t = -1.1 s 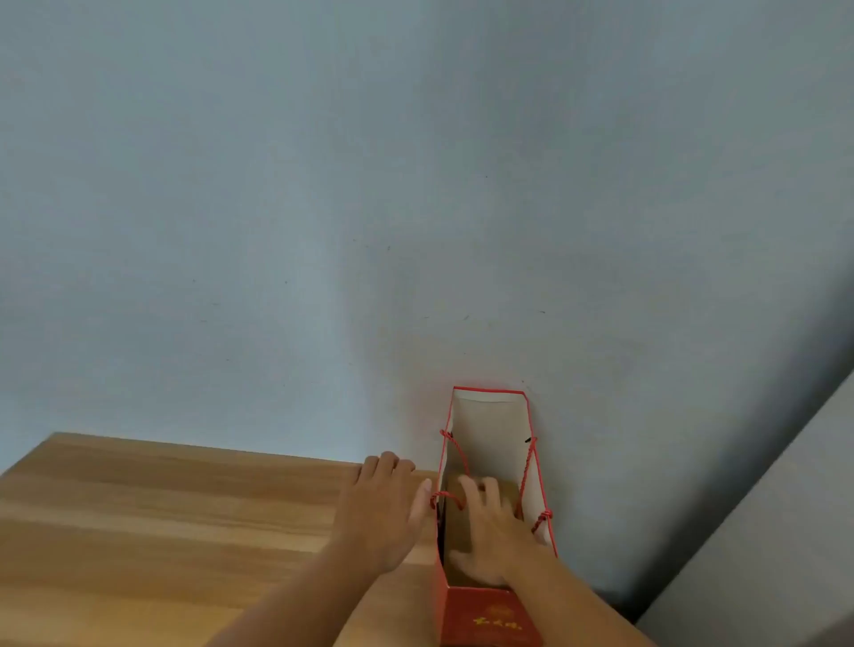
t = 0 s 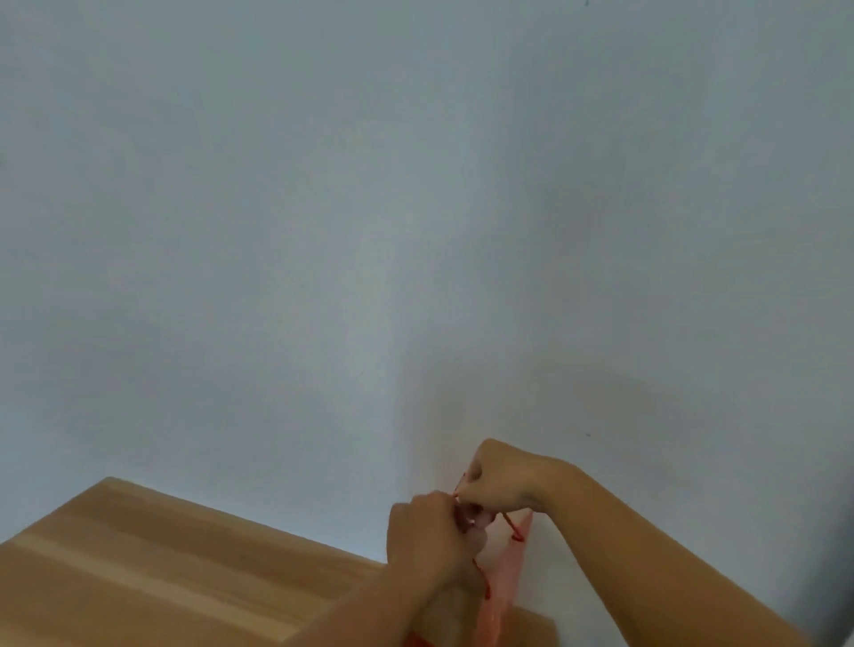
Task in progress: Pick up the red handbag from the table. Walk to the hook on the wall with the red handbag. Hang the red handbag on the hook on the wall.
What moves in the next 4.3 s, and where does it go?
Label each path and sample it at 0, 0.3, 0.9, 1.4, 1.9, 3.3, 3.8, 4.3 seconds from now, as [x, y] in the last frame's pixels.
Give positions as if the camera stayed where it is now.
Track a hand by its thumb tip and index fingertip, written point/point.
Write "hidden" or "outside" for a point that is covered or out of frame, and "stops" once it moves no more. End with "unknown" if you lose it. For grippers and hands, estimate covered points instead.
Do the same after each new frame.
red paper gift bag: [474, 587] [361, 643] outside outside outside outside outside outside
left hand: [478, 520]/[457, 539] [378, 557]/[352, 562] outside outside outside outside outside outside
right hand: [467, 501]/[473, 520] [379, 568]/[391, 559] outside outside outside outside outside outside

